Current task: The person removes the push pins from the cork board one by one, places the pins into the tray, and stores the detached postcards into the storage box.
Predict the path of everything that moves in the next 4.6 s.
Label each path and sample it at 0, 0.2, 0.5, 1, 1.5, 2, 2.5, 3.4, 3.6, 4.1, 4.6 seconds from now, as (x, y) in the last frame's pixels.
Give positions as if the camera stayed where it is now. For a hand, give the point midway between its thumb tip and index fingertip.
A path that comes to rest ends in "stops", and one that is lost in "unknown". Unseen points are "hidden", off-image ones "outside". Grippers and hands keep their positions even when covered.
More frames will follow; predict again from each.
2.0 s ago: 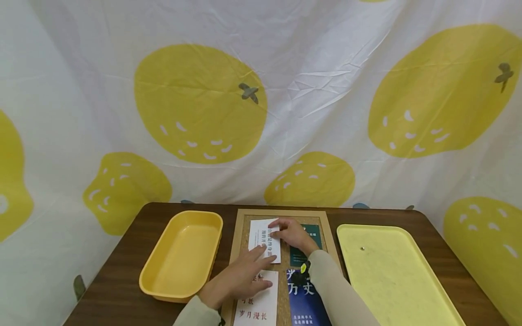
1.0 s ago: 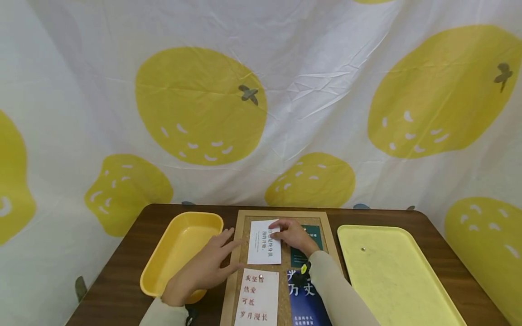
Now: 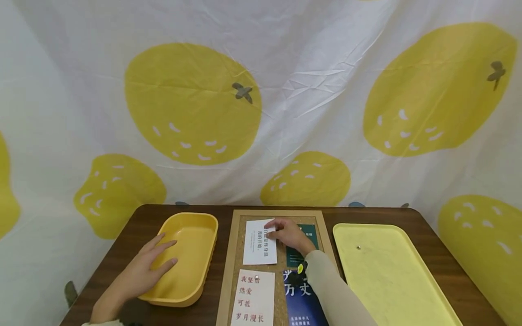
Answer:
left hand: (186, 246) (178, 247) (167, 249) (162, 251) (166, 252) (167, 257) stops

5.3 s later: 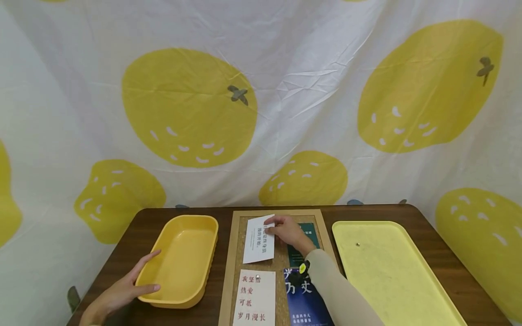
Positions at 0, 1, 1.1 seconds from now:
white postcard with dark text: (259, 239) (250, 232) (249, 233)
right hand: (267, 224) (260, 217) (258, 218)

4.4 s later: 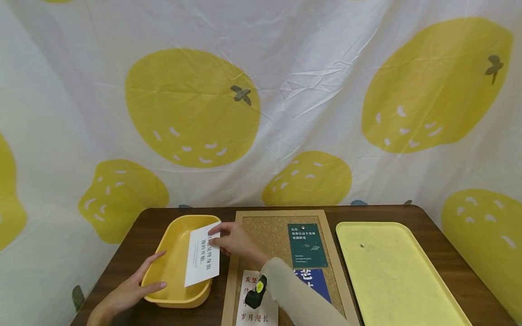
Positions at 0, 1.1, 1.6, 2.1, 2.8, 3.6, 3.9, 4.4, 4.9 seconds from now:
white postcard with dark text: (203, 254) (193, 265) (193, 267) (191, 271) stops
right hand: (215, 235) (205, 245) (205, 248) (205, 251) (204, 250) (203, 250) stops

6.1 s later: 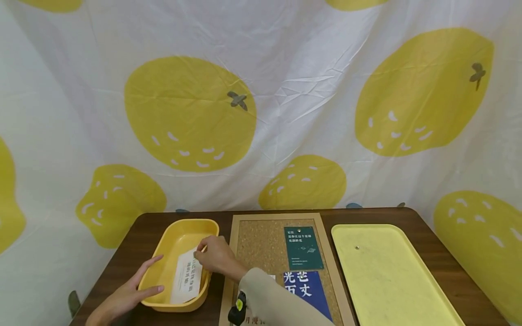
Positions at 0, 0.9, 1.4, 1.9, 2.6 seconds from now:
right hand: (202, 251) (219, 242) (238, 237) (257, 234) (286, 225)

